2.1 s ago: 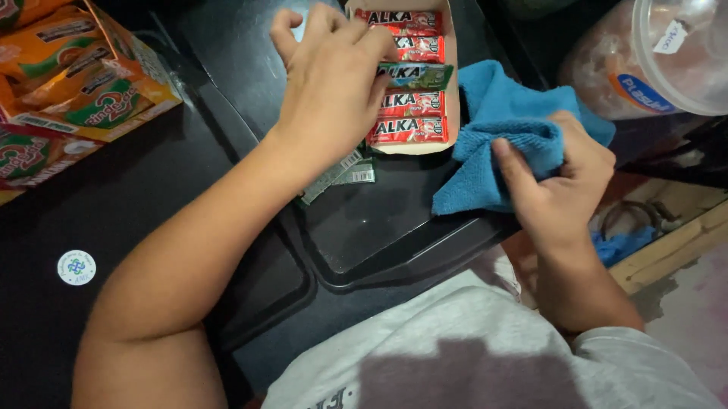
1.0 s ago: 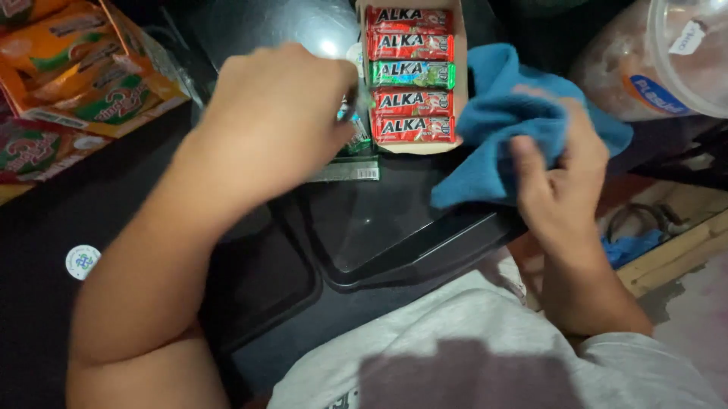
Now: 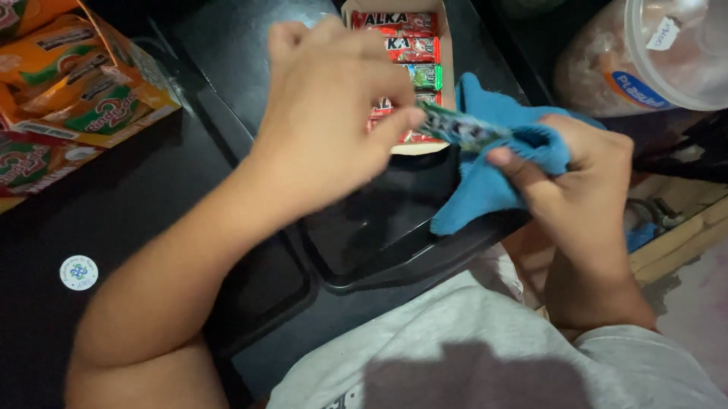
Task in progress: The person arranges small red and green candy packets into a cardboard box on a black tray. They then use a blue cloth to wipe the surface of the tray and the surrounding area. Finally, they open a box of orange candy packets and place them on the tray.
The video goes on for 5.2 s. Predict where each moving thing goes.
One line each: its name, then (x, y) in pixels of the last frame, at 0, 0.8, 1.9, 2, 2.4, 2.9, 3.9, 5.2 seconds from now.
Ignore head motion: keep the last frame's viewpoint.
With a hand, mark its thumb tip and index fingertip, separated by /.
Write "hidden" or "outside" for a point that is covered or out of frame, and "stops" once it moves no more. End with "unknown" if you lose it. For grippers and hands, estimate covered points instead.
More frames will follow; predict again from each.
blue cloth: (500, 148) (506, 140) (512, 139) (523, 144) (473, 126) (482, 124) (565, 125) (483, 129)
green ALKA candy packet: (461, 127) (403, 102) stops
green ALKA candy packet: (340, 123) (336, 115) (457, 163) (485, 147) (492, 132) (421, 35) (405, 132) (405, 132)
green ALKA candy packet: (344, 174) (344, 174) (344, 174) (344, 174) (344, 174) (344, 174) (357, 171) (425, 88)
left hand: (423, 110)/(403, 115) (345, 126)/(302, 63) (477, 161)/(473, 165) (453, 150)/(441, 153) (477, 165)/(471, 173) (404, 66)/(404, 65) (311, 180)/(325, 186) (422, 95)/(444, 60)
right hand: (493, 143)/(519, 157) (501, 136)/(522, 155) (464, 178)/(471, 160) (499, 160)/(522, 137) (458, 196)/(488, 113) (494, 148)/(504, 119) (551, 152)/(626, 79) (502, 185)/(495, 108)

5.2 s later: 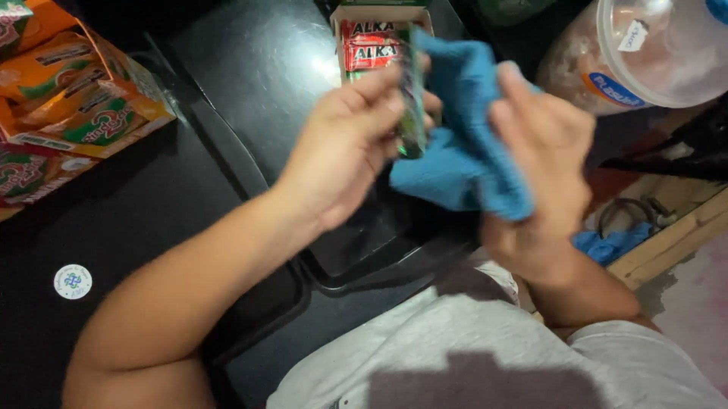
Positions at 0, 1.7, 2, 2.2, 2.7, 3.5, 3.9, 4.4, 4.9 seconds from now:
blue cloth: (466, 131) (512, 140) (512, 142) (513, 142) (500, 144) (484, 142) (443, 85) (444, 106) (444, 106)
cardboard ALKA candy box: (381, 55) (381, 55) (381, 55) (412, 68) (379, 82) (310, 13) (280, 23) (280, 23) (293, 27)
green ALKA candy packet: (398, 81) (398, 81) (398, 81) (398, 81) (382, 85) hidden hidden hidden hidden
green ALKA candy packet: (397, 137) (397, 137) (397, 137) (397, 137) (407, 137) (315, 8) (273, 16) (273, 16) (289, 26)
green ALKA candy packet: (411, 93) (413, 25) (409, 25) (407, 26) (378, 31) hidden hidden hidden hidden
left hand: (409, 101)/(429, 67) (396, 35)/(385, 17) unknown
right hand: (486, 183)/(477, 110) (462, 181)/(453, 156) (448, 185)/(444, 163) (446, 181)/(444, 162) (456, 167)/(456, 157) (446, 172)/(438, 155) (415, 184)/(390, 130) (352, 115)/(343, 86) (323, 37)/(335, 37)

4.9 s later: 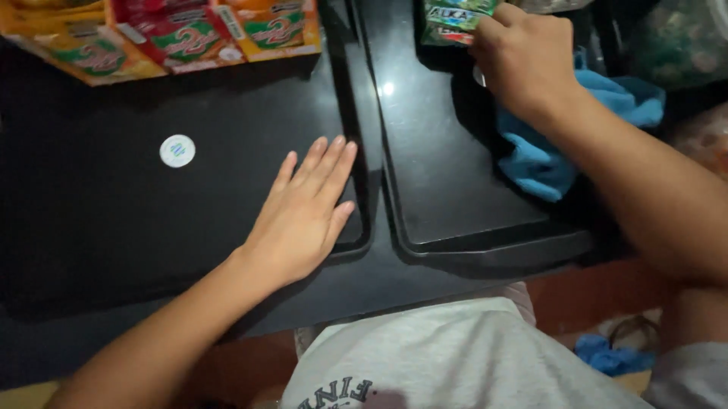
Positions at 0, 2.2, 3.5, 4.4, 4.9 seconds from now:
blue cloth: (563, 136) (563, 136) (563, 136) (578, 131) hidden
cardboard ALKA candy box: (457, 18) (286, 101) stops
green ALKA candy packet: (455, 16) (296, 136) stops
white basket of lollipops: (552, 6) (527, 31) (175, 143) stops
left hand: (349, 204)/(353, 148) (284, 177)/(206, 71) (436, 258)/(454, 231) (459, 264)/(487, 222) (464, 252)/(498, 238)
right hand: (478, 38)/(489, 41) (506, 74)/(541, 61) (520, 167)/(560, 94) (539, 142)/(571, 109) unknown

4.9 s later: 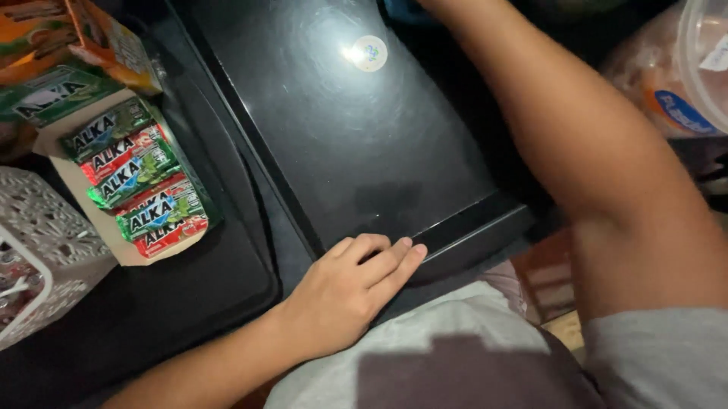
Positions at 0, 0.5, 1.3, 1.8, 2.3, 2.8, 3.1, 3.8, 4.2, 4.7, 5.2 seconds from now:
blue cloth: hidden hidden (401, 237) (625, 162) (509, 183) (409, 202) (462, 163) (437, 172) (286, 103) outside outside
left hand: (386, 275)/(419, 249) (384, 273)/(412, 247) (401, 267)/(368, 193) (389, 280)/(365, 172) (329, 288)/(372, 198) (337, 300)/(343, 159) (330, 290)/(300, 229) (329, 322)/(311, 163) (376, 298)/(375, 261) (398, 282)/(397, 217) (401, 279)/(399, 211)

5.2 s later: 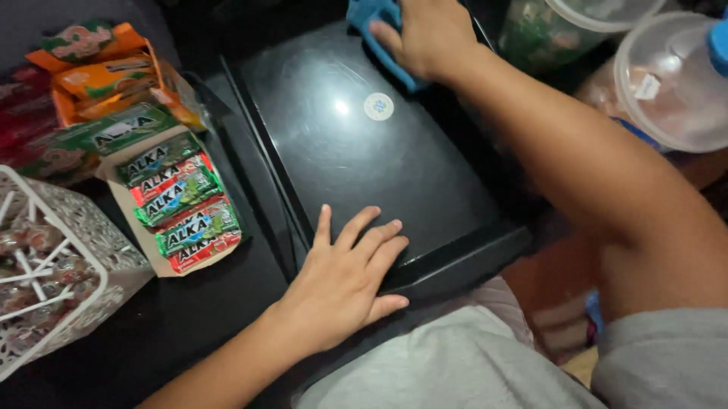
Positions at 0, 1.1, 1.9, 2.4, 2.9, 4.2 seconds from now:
blue cloth: (384, 36) (503, 163) (434, 173) (357, 154) (304, 140) (583, 271)
black plastic tray: (381, 142) (381, 142) (381, 142) (381, 142) (381, 142) (498, 170)
left hand: (408, 304)/(402, 240) (405, 304)/(415, 245) (388, 308)/(391, 238) (408, 314)/(422, 258) (409, 302)/(408, 236) (373, 267)/(307, 162)
right hand: (370, 26)/outside (497, 184)/(530, 147) (438, 202)/(447, 139) unknown

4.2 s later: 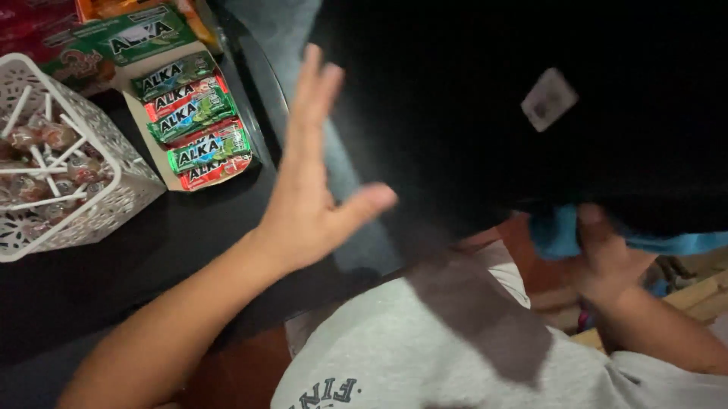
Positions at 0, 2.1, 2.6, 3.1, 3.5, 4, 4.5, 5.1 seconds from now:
blue cloth: (591, 235) hidden hidden (510, 112) (600, 229) (385, 165) (464, 153) (344, 124)
black plastic tray: (523, 108) (410, 82) stops
left hand: (387, 189)/(331, 72) (388, 242)/(357, 144) (385, 242)/(354, 140) (390, 235)/(357, 134) (359, 262)/(355, 130) (331, 232)/(313, 118) (343, 241)/(343, 123) (413, 228)/(448, 192)

